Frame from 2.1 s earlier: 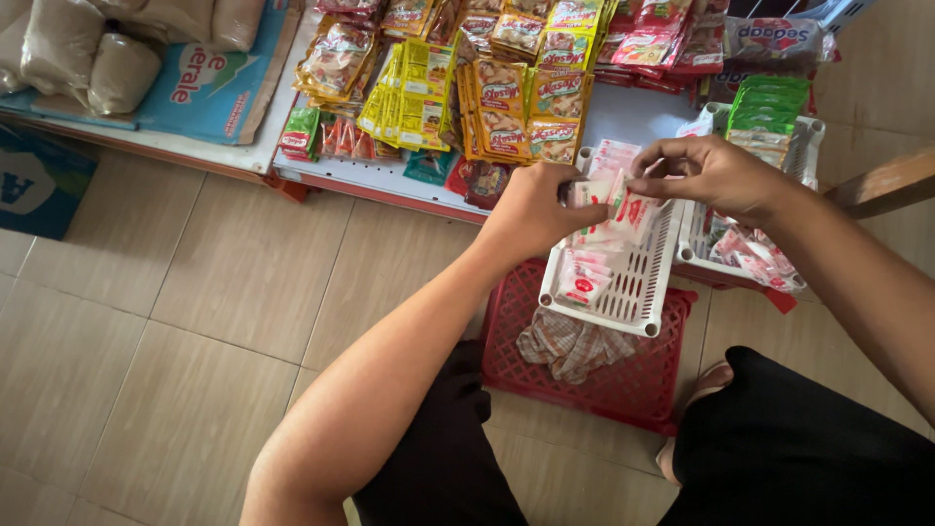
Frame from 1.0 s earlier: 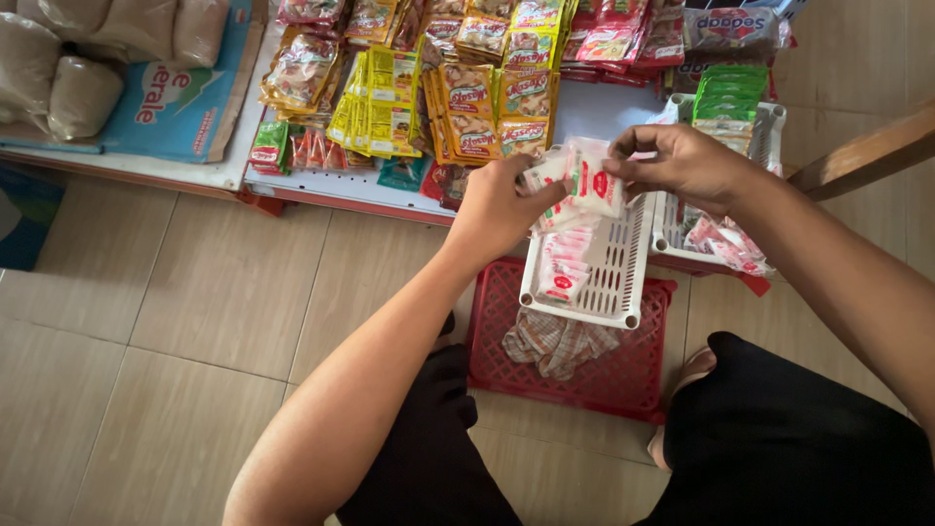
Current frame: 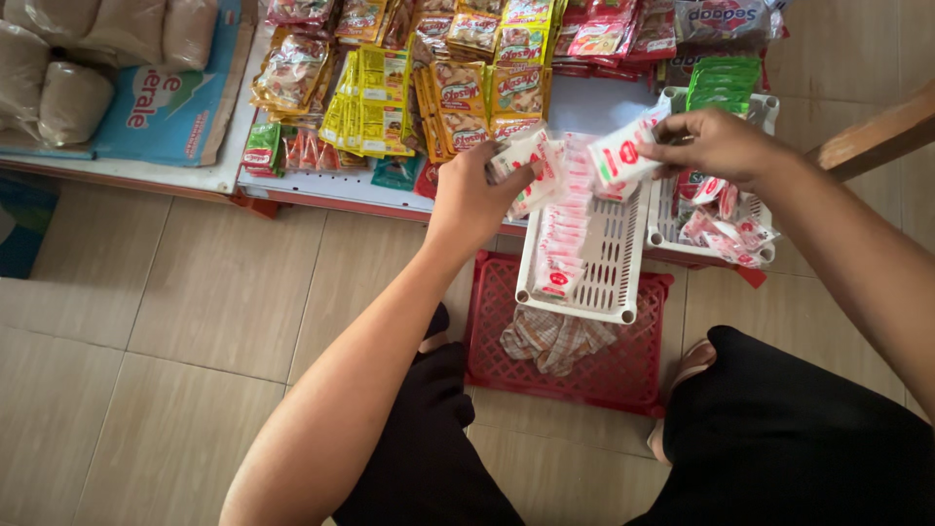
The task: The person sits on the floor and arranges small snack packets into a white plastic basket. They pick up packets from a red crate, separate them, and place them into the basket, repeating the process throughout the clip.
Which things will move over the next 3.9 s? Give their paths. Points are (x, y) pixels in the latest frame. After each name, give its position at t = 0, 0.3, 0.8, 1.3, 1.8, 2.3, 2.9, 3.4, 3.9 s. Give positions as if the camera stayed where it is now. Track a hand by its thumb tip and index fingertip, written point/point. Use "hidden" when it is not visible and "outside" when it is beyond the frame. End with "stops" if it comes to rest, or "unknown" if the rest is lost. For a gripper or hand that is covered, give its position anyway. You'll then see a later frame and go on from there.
bunch of white and red sachets: (529, 171) (540, 170) (562, 177) (561, 176) (557, 176) (558, 174) (563, 181) stops
white and red sachet: (625, 155) (636, 174) (625, 187) (622, 188) (619, 185) (619, 185) hidden hidden hidden
left hand: (537, 170)/(511, 164) (547, 171)/(522, 164) (565, 179)/(539, 158) (563, 179)/(539, 159) (561, 182)/(536, 156) (564, 181)/(537, 160) (575, 184)/(537, 169) (570, 175)/(544, 168) (560, 184)/(536, 165)
right hand: (643, 153)/(645, 156) (648, 175)/(656, 163) (630, 195)/(626, 174) (626, 189)/(630, 175) (639, 184)/(643, 160) (630, 154)/(634, 153) (597, 189)/(603, 147) (594, 190)/(595, 161) (603, 162)/(594, 162)

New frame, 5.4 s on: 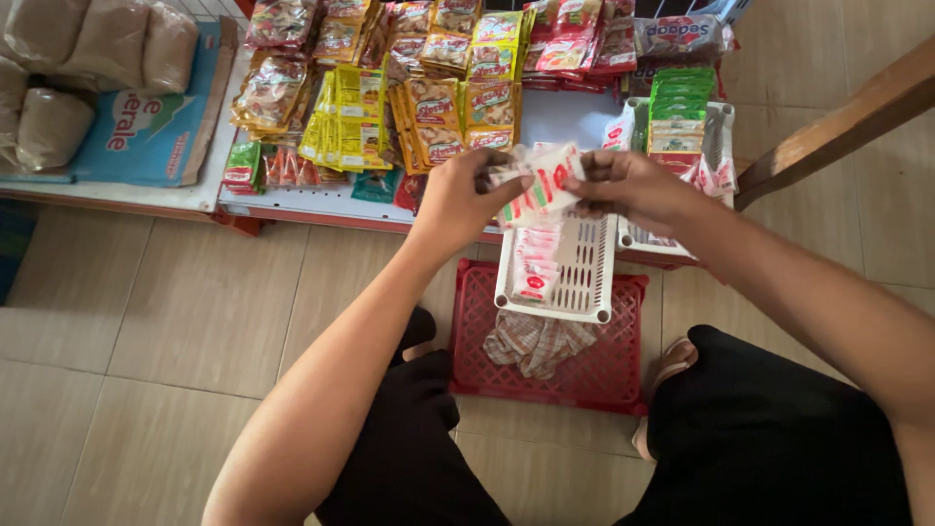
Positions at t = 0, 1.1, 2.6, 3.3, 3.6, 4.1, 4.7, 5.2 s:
bunch of white and red sachets: (524, 190) (527, 191) (522, 192) (527, 190) (525, 194) (534, 187) (531, 172) (541, 176)
white and red sachet: (560, 175) (587, 201) hidden hidden hidden hidden (584, 196) hidden
white and red sachet: hidden hidden hidden hidden hidden hidden (595, 135) (592, 207)
left hand: (527, 183)/(504, 166) (525, 179)/(506, 161) (521, 178)/(493, 161) (520, 176)/(493, 165) (524, 179)/(498, 173) (524, 188)/(500, 178) (515, 174)/(505, 143) (524, 179)/(507, 148)
right hand: (572, 186)/(572, 178) (598, 202)/(601, 187) (542, 173)/(535, 150) (548, 175)/(539, 162) (544, 189)/(539, 168) (557, 172)/(559, 166) (611, 122)/(617, 111) (594, 198)/(595, 186)

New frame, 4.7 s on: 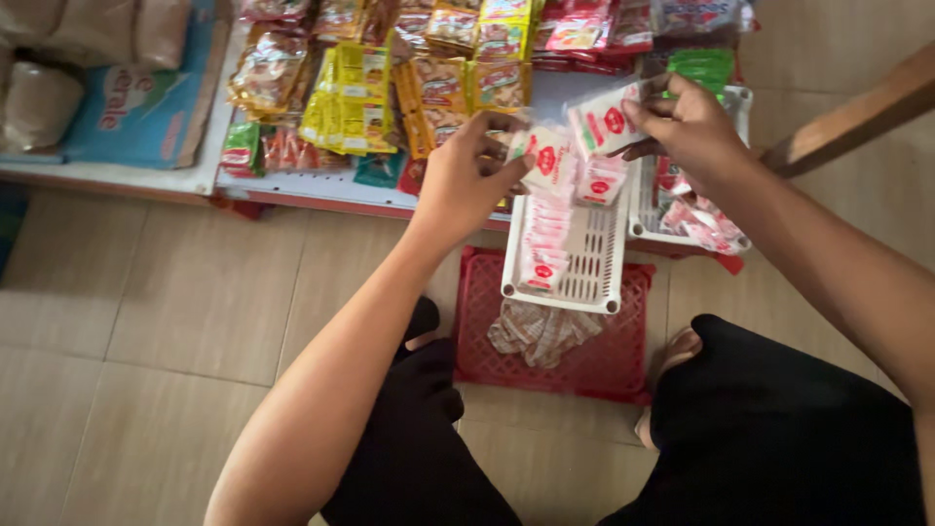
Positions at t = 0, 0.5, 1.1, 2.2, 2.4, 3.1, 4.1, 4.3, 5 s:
bunch of white and red sachets: (544, 159) (553, 163) (549, 166) (546, 148) (552, 143) (561, 166) (557, 188) (564, 177) (594, 209)
white and red sachet: (608, 120) (600, 194) (601, 192) (594, 200) (594, 200) (594, 200) (594, 200) (594, 200) hidden
left hand: (527, 162)/(516, 129) (536, 167)/(518, 134) (534, 168)/(515, 136) (536, 167)/(509, 136) (537, 167)/(510, 138) (545, 171)/(531, 152) (545, 161)/(542, 158) (549, 168)/(545, 157) (562, 167)/(550, 159)
right hand: (625, 106)/(631, 95) (602, 185)/(603, 172) (600, 181)/(599, 169) (572, 151)/(563, 141) (578, 146)/(572, 133) (574, 171)/(574, 157) (571, 179)/(587, 176) (569, 188)/(566, 157) (599, 214)/(603, 197)

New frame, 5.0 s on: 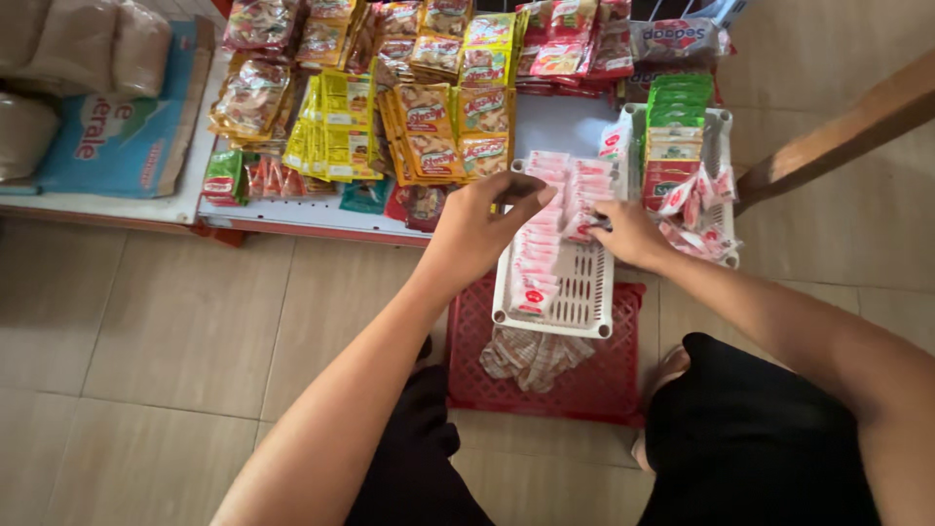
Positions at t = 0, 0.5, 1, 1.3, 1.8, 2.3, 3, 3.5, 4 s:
handful of small white and pink sachets: (701, 191) (701, 191) (701, 191) (701, 191) (701, 191) (701, 191) (636, 149) (548, 185) (522, 189)
left hand: (549, 196)/(537, 187) (546, 198)/(538, 191) (563, 208)/(560, 197) (580, 207)/(575, 191) (593, 208)/(589, 197) (595, 223)/(590, 213) (547, 229)/(517, 178) (539, 202)/(519, 178) (521, 198)/(493, 192)
right hand: (588, 231)/(592, 214) (586, 244)/(606, 193) (586, 245)/(593, 178) (582, 246)/(589, 175) (715, 183)/(685, 138) (703, 193)/(677, 182) (646, 146)/(666, 140) (558, 178)/(553, 173) (577, 181)/(571, 139)

